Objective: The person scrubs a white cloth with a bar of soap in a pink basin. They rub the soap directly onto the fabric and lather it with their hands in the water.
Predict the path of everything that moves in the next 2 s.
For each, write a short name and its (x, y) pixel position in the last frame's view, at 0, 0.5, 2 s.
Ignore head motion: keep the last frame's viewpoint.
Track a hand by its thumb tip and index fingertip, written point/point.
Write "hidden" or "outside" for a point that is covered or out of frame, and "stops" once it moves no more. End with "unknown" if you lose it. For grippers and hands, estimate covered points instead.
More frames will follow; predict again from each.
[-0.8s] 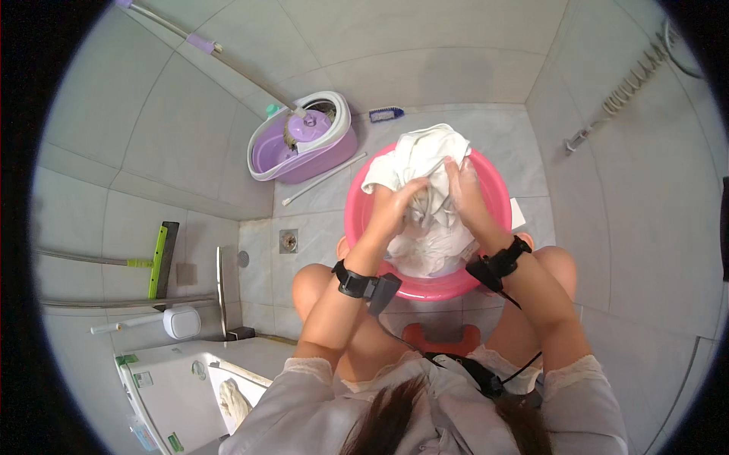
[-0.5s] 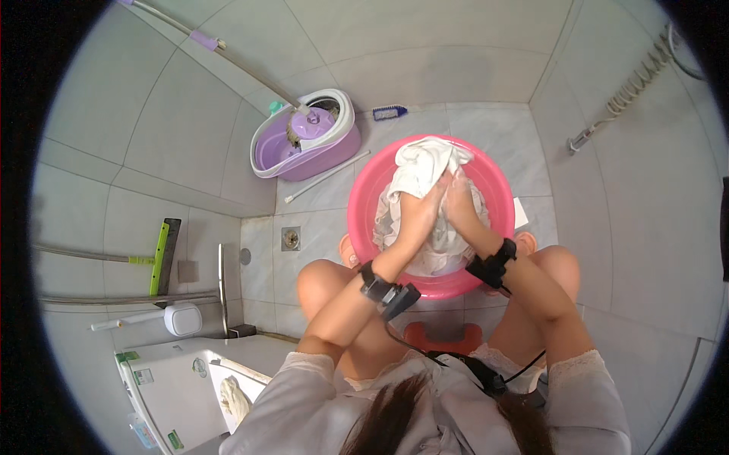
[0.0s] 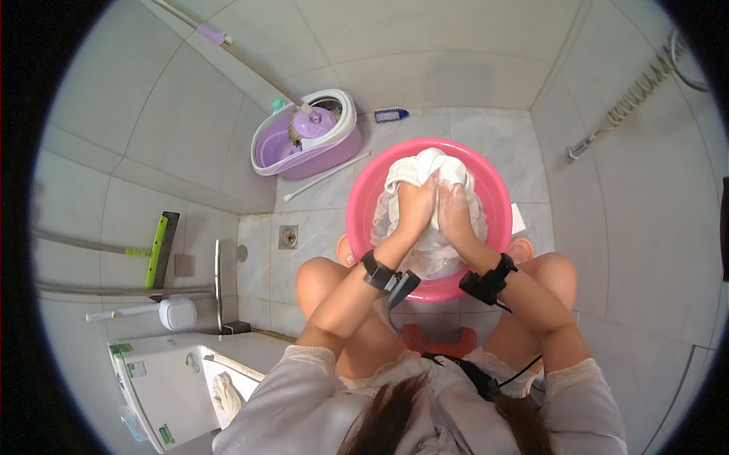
left hand: (438, 178)/(434, 164) (431, 171)/(428, 159) (434, 187)/(426, 180)

